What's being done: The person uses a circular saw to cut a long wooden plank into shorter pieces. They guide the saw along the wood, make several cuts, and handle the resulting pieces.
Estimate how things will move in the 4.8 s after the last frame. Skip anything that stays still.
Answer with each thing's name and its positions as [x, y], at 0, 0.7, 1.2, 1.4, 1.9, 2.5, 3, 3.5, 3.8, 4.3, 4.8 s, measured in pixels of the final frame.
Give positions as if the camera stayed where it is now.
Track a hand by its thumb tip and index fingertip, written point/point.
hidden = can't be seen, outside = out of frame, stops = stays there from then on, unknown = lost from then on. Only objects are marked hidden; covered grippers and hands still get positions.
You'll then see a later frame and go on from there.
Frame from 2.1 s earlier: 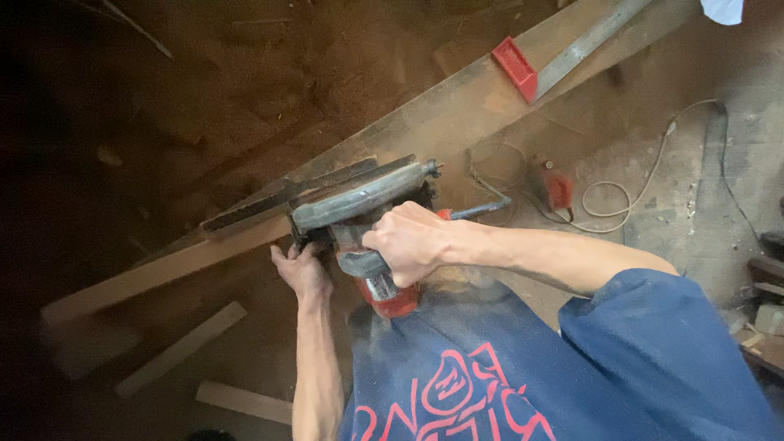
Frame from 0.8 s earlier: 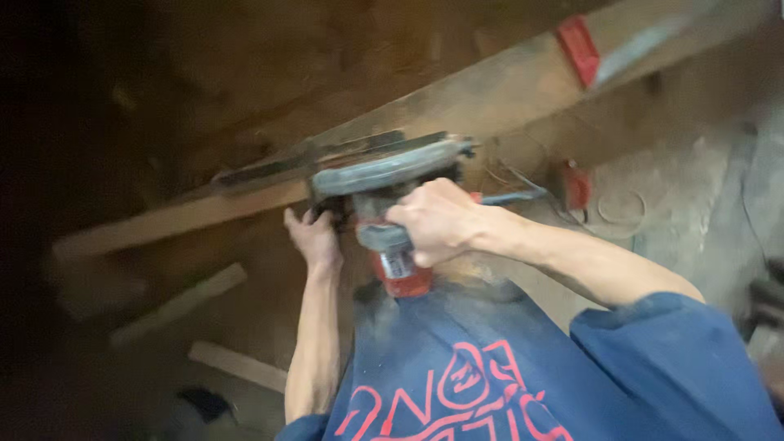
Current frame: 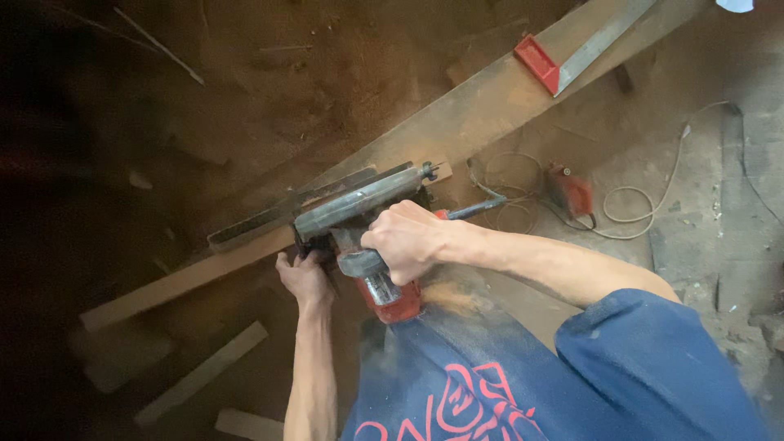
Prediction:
red and grey circular saw: [363, 233] [367, 222] [368, 218] [364, 222] [355, 230] [364, 224] [371, 213] [376, 207] [375, 212] stops
left hand: [319, 252]/[283, 248] [322, 240]/[291, 235] [321, 236]/[293, 233] [315, 242]/[282, 240] [307, 247]/[270, 246] [314, 242]/[290, 236] [322, 230]/[297, 222] [327, 224]/[322, 213] [326, 230]/[325, 222] [331, 228]/[332, 221] [326, 235]/[327, 226]
right hand: [399, 266]/[385, 253] [402, 249]/[387, 239] [405, 246]/[386, 236] [398, 252]/[383, 240] [386, 261]/[372, 248] [399, 253]/[382, 241] [407, 238]/[390, 228] [410, 231]/[391, 221] [408, 240]/[390, 227] [414, 237]/[393, 225] [413, 243]/[394, 230]

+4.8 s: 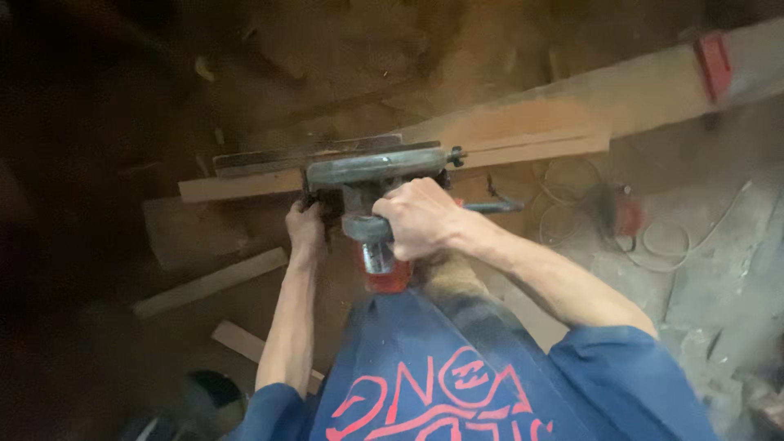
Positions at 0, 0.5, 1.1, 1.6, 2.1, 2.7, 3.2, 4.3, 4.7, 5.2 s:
left hand: [321, 202]/[324, 193] [318, 208]/[321, 199] [325, 205]/[325, 193] [331, 205]/[328, 194] [324, 211]/[325, 202] [325, 212]/[326, 202] [328, 203]/[325, 193] [318, 210]/[302, 207] stops

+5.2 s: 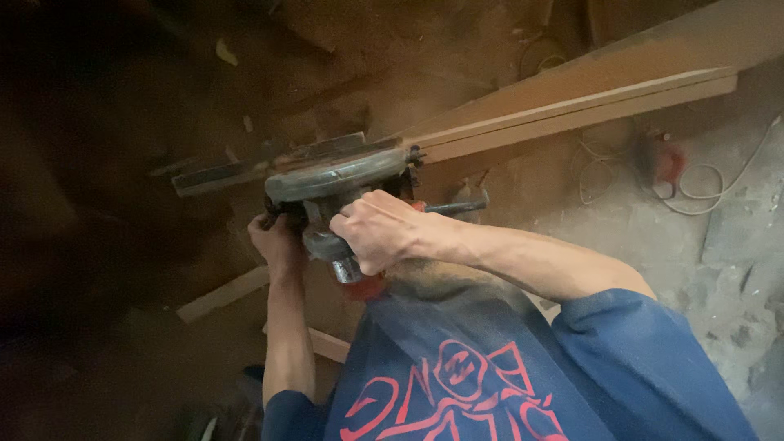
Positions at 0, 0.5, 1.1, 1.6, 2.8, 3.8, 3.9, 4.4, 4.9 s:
red and grey circular saw: [342, 208] [336, 207] [285, 207] [323, 203] [410, 106] [409, 107] [412, 105] [404, 100] [407, 99]
left hand: [289, 212]/[269, 210] [289, 214]/[273, 211] [227, 212]/[213, 214] [251, 231]/[217, 236] [419, 97]/[367, 121] [406, 101]/[361, 121] [409, 99]/[361, 121] [399, 89]/[355, 117] [411, 90]/[362, 114]
right hand: [366, 251]/[352, 234] [361, 249]/[346, 230] [296, 247]/[281, 234] [393, 231]/[353, 213] [489, 39]/[493, 53] [463, 41]/[469, 67] [469, 60]/[465, 67] [406, 6]/outside [456, 22]/[447, 9]

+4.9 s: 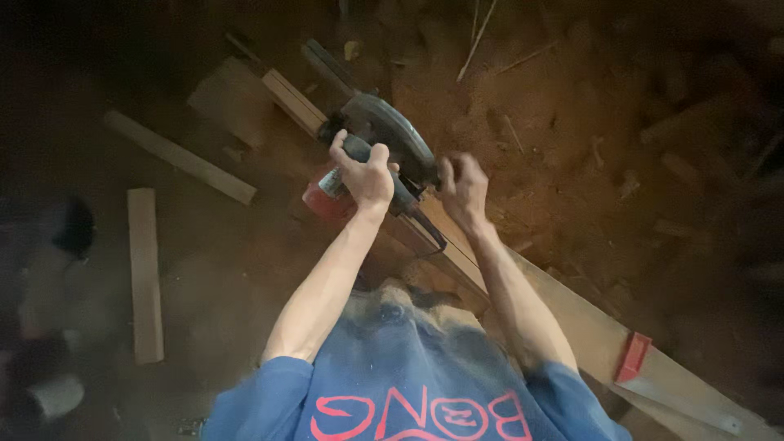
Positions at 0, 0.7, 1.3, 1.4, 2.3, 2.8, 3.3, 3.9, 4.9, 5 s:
red and grey circular saw: [374, 151] [377, 142] [375, 140] [376, 151] [572, 386] [553, 379] [547, 375] [528, 371] [482, 363] [482, 358]
left hand: [378, 145]/[344, 127] [387, 138]/[351, 121] [388, 149]/[363, 130] [350, 156]/[343, 147] [480, 323]/[463, 297] [498, 333]/[462, 292] [493, 321]/[472, 292] [481, 322]/[467, 298] [446, 310]/[447, 302] [444, 311]/[447, 301]
right hand: [439, 148]/[446, 143] [440, 166]/[435, 179] [382, 169]/[389, 161] [372, 185]/[381, 163] [559, 440]/[567, 400] outside/[562, 413] [554, 435]/[562, 416] [545, 432]/[542, 409] [501, 427]/[493, 402] [497, 423]/[492, 398]

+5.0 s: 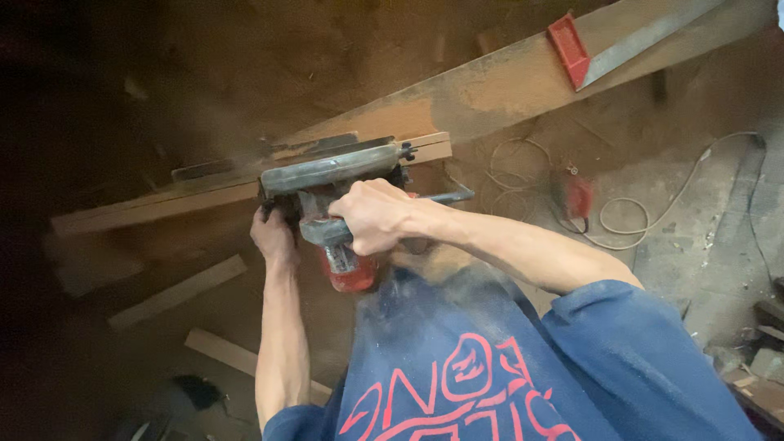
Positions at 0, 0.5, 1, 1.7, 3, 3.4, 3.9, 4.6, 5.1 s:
red and grey circular saw: [332, 200] [335, 195] [346, 187] [360, 167] [337, 191] [353, 189] [488, 173] [636, 109] [642, 112]
left hand: [280, 200]/[278, 188] [285, 193]/[283, 182] [289, 187]/[281, 176] [298, 172]/[287, 166] [291, 198]/[291, 189] [303, 195]/[294, 188] [412, 196]/[381, 185] [587, 146]/[571, 142] [686, 111]/[673, 111]
right hand: [363, 240]/[346, 226] [364, 235]/[346, 218] [381, 223]/[366, 211] [386, 203]/[373, 188] [359, 227]/[342, 217] [377, 221]/[355, 211] [553, 198]/[525, 184] [659, 136]/[645, 112] [660, 135]/[650, 125]

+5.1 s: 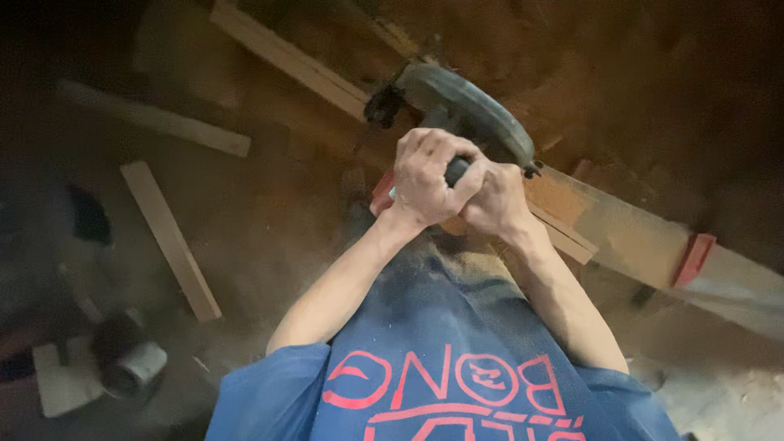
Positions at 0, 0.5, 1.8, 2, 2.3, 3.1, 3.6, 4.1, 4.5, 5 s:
red and grey circular saw: [448, 132] [496, 149] [448, 137] [437, 134] [442, 128] [447, 123] [442, 125] [437, 128] [438, 143] [644, 272]
left hand: [484, 164]/[473, 153] [485, 160]/[474, 164] [464, 145]/[452, 151] [456, 145]/[444, 148] [462, 139]/[448, 144] [467, 143]/[456, 148] [460, 142]/[448, 146] [461, 148]/[450, 150] [418, 157]/[418, 149] [438, 230]/[432, 227]
right hand: [455, 189]/[453, 166] [589, 207]/[602, 207] [526, 161]/[532, 149] [519, 153]/[516, 167] [521, 145]/[510, 154] [564, 43]/[556, 13] [504, 151]/[518, 117] [501, 151]/[523, 133] [430, 191]/[419, 154] [611, 322]/[630, 285]

